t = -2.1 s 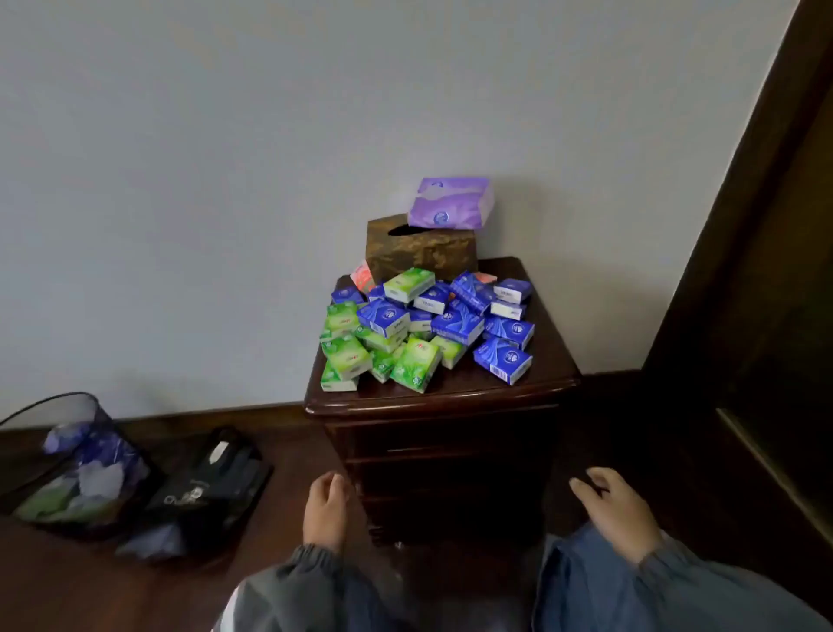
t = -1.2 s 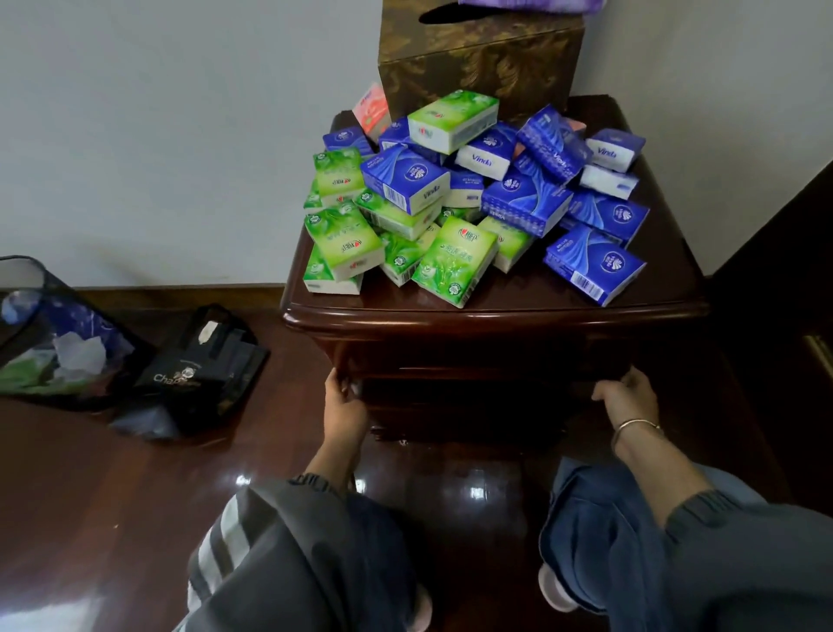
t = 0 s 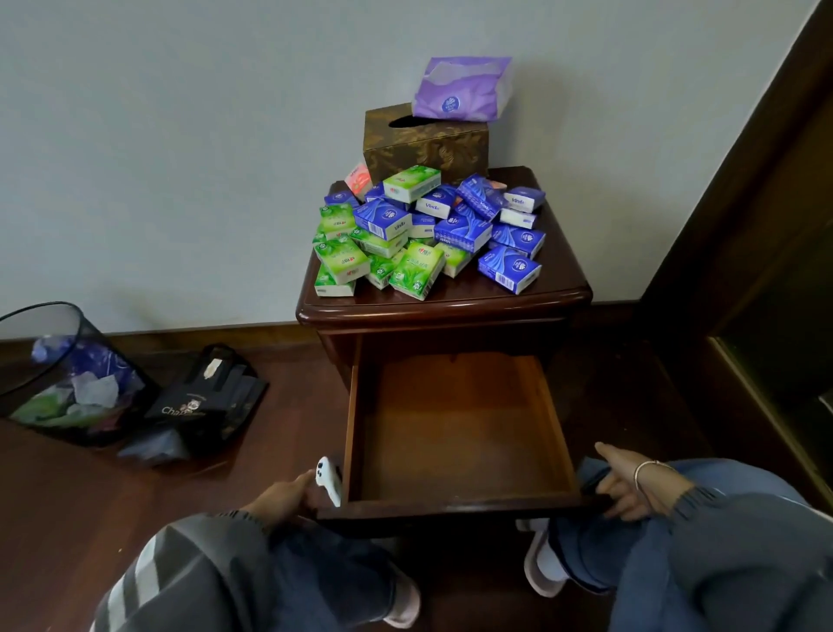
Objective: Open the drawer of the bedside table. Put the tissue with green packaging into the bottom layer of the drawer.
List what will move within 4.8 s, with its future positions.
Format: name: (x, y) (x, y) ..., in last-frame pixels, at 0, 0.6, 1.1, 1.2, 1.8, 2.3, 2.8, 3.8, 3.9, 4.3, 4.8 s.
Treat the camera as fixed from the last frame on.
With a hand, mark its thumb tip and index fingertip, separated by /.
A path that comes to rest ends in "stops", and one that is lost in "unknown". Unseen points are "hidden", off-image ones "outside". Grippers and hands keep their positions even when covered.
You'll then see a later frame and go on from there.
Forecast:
pair of green tissue packs: (340, 265) (340, 265) (345, 265) (345, 268) (332, 277) (330, 279) (331, 279) (329, 278) (329, 279) (327, 278) (356, 411)
green tissue pack: (418, 268) (418, 268) (413, 270) (412, 270) (407, 237) (404, 175) (405, 165) (408, 173) (408, 174) (414, 149) (506, 350)
green tissue pack: (413, 182) (413, 182) (413, 182) (413, 182) (413, 182) (413, 182) (410, 185) (420, 194) (420, 194) (411, 165) (475, 360)
left hand: (313, 471)/(313, 503) (275, 282)/(278, 290) (362, 256)/(343, 267) (363, 264)/(351, 273) (348, 272)/(339, 278) (345, 273)/(332, 274) (346, 272)/(333, 274) (345, 275)/(337, 274) (346, 275)/(338, 274) (344, 276)/(334, 274) (354, 407)/(366, 395)
right hand: (593, 448)/(600, 501) (494, 289)/(499, 274) (411, 305)/(409, 272) (416, 303)/(410, 271) (423, 252)/(417, 232) (391, 196)/(396, 161) (409, 191)/(405, 150) (414, 209)/(410, 163) (419, 205)/(411, 163) (417, 174)/(418, 135) (483, 386)/(499, 341)

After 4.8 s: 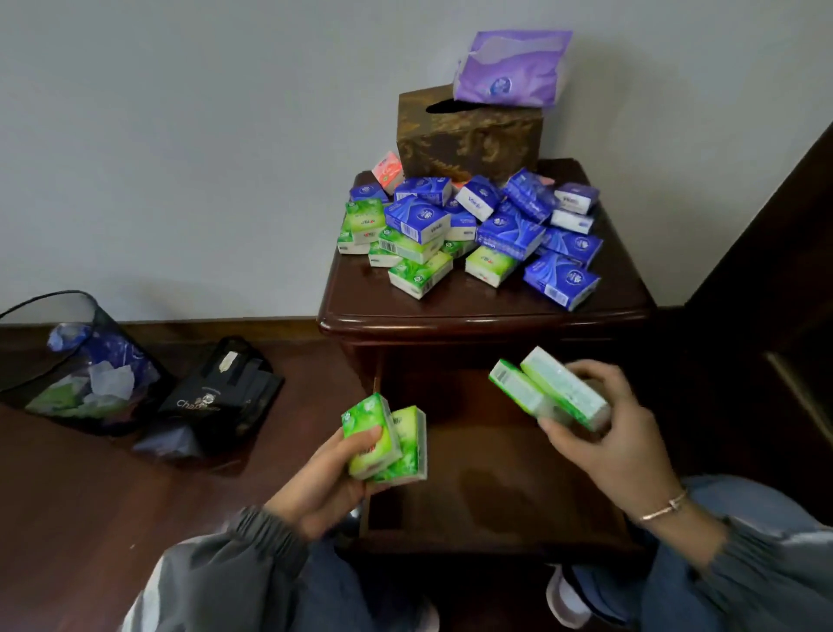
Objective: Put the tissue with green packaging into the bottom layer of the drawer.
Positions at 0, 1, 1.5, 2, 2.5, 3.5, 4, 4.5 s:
pair of green tissue packs: (384, 440) (391, 487) (394, 503) stops
green tissue pack: (566, 386) (526, 424) (460, 476) (438, 497) (420, 505) (448, 492) (429, 507) (427, 504)
green tissue pack: (523, 390) (508, 442) (486, 463) (468, 481) (447, 502) (453, 525) hidden hidden
left hand: (382, 436)/(394, 418) (444, 503)/(449, 476) (395, 431)/(389, 408) (383, 442)/(381, 452) (383, 445)/(383, 452) (386, 440)/(380, 449) (385, 439)/(379, 449) (379, 416)/(374, 436)
right hand: (536, 425)/(561, 377) (514, 454)/(526, 414) (479, 498)/(461, 452) (455, 472)/(475, 431) (446, 505)/(449, 504) (458, 488)/(463, 492) (436, 502)/(439, 494) (439, 439)/(444, 425)

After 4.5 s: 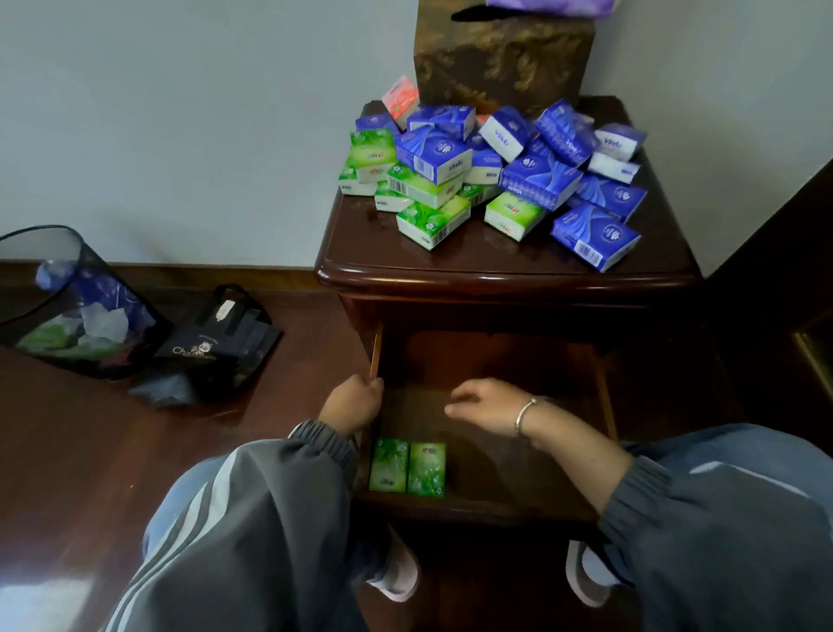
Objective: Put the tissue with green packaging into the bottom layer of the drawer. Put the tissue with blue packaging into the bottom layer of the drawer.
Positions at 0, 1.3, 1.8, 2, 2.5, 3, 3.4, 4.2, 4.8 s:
blue tissue pack: (433, 154) (446, 146) (514, 266) (495, 265) (367, 253) (366, 254) (371, 255) (365, 320) (397, 416)
blue tissue pack: (595, 236) (588, 233) (546, 222) (507, 240) (354, 227) (339, 230) (345, 234) (338, 295) (377, 393)
pair of green tissue packs: (429, 203) (429, 203) (429, 203) (429, 203) (429, 203) (413, 197) (431, 218) (458, 291) (478, 444)
left hand: (379, 377)/(373, 397) (464, 156)/(409, 127) (511, 226)/(524, 224) (466, 198)/(515, 219) (360, 205)/(351, 210) (334, 212)/(343, 215) (338, 211)/(343, 216) (334, 278)/(342, 273) (382, 375)/(376, 381)
right hand: (442, 405)/(448, 390) (570, 254)/(613, 223) (533, 248)/(576, 203) (489, 271)/(528, 213) (534, 188)/(550, 167) (401, 240)/(406, 178) (423, 261)/(421, 198) (442, 323)/(448, 280) (481, 475)/(475, 412)

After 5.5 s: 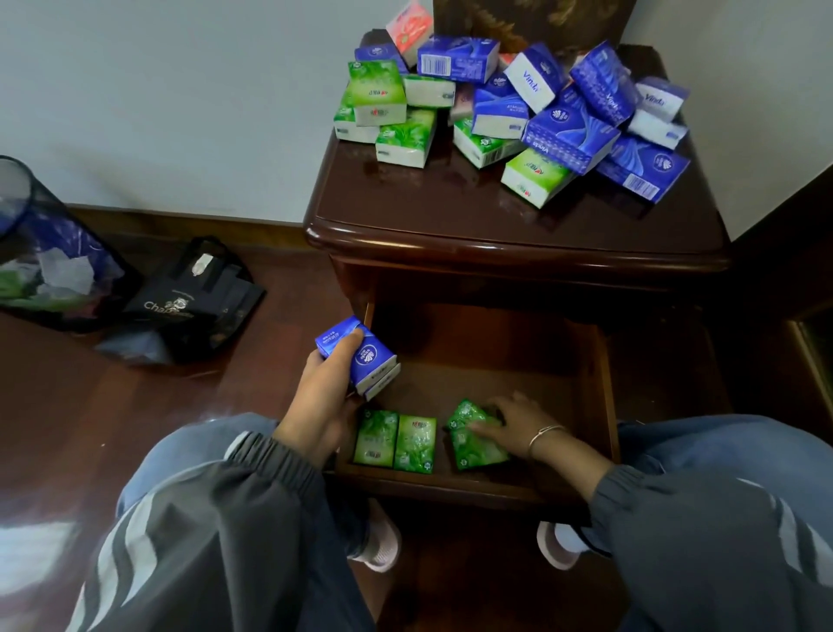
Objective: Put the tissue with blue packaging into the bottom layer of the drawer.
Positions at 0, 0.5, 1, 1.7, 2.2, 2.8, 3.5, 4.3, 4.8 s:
blue tissue pack: (379, 382) (382, 382) (383, 381) (386, 381) (387, 384) (391, 389) (405, 419) hidden hidden
blue tissue pack: (357, 353) (360, 353) (362, 351) (365, 352) (367, 353) (373, 358) (402, 384) (395, 383) (389, 387)
pair of green tissue packs: (474, 435) (471, 443) (470, 432) (487, 431) (467, 416) (452, 450) stops
left hand: (361, 332)/(360, 338) (365, 329)/(363, 336) (367, 328)/(365, 335) (369, 329)/(369, 336) (371, 332)/(374, 337) (378, 334)/(374, 338) (407, 356)/(403, 362) (366, 422)/(358, 394) (367, 414)/(367, 402)
right hand: (468, 427)/(485, 399) (480, 461)/(485, 434) (473, 436)/(486, 401) (488, 439)/(482, 398) (471, 408)/(474, 382) (438, 441)/(443, 414) (403, 389)/(407, 378) (396, 381)/(395, 382) (406, 354)/(406, 345)

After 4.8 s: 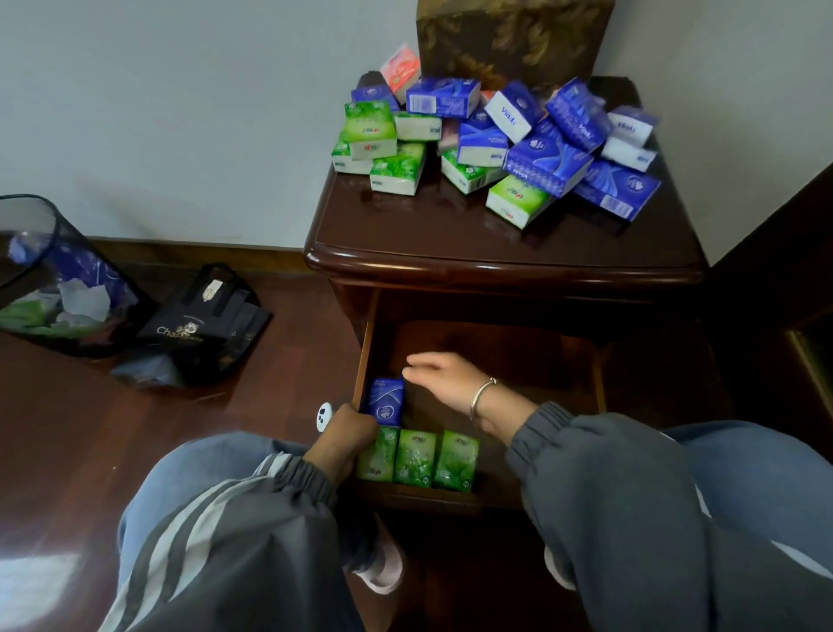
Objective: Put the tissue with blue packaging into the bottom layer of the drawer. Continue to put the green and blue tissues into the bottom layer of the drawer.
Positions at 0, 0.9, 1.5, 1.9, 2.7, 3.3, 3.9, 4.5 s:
pair of green tissue packs: (366, 136) (366, 136) (361, 144) (331, 145) (429, 203) stops
blue tissue pack: (617, 189) (617, 189) (619, 188) (619, 187) (612, 187) (614, 228) (649, 255) (629, 199)
blue tissue pack: (629, 154) (629, 154) (629, 154) (629, 154) (629, 154) (629, 154) (629, 154) (601, 200)
left hand: (367, 429)/(368, 418) (348, 124)/(314, 131) (376, 134)/(350, 158) (350, 138)/(335, 157) (443, 200)/(417, 192) stops
right hand: (402, 369)/(403, 361) (592, 243)/(604, 204) (600, 240)/(612, 204) (601, 240)/(611, 207) (600, 232)/(629, 188) (603, 250)/(627, 197) (652, 279)/(663, 226) (576, 220)/(647, 186)

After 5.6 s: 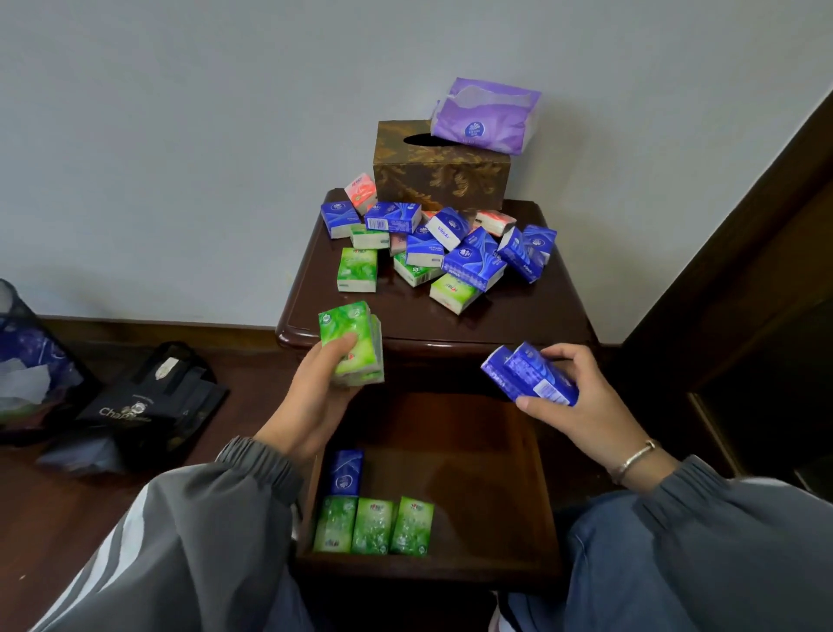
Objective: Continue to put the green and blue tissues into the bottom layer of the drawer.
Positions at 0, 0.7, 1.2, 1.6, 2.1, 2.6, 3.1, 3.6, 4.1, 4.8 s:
pair of green tissue packs: (351, 343) (336, 456) (300, 428) (299, 423) (301, 433) (305, 434) (314, 441) (323, 442) (370, 448) (454, 499)
blue tissue pack: (543, 375) (464, 471) (396, 452) (386, 471) (376, 476) stops
blue tissue pack: (508, 374) (445, 474) (381, 454) hidden hidden hidden hidden hidden hidden hidden
left hand: (354, 337)/(369, 330) (345, 450)/(337, 445) (307, 422)/(297, 419) (306, 416)/(300, 418) (306, 425)/(301, 427) (311, 425)/(303, 426) (320, 433)/(312, 433) (332, 436)/(321, 434) (377, 440)/(376, 441) (346, 480)/(314, 474)
right hand: (515, 403)/(540, 356) (452, 498)/(474, 460) (390, 475)/(411, 442) (385, 466)/(411, 446) (375, 485)/(389, 474) (408, 458)/(418, 453) (401, 512)/(415, 513) (408, 532)/(422, 514) (384, 440)/(383, 437) (458, 499)/(463, 496)

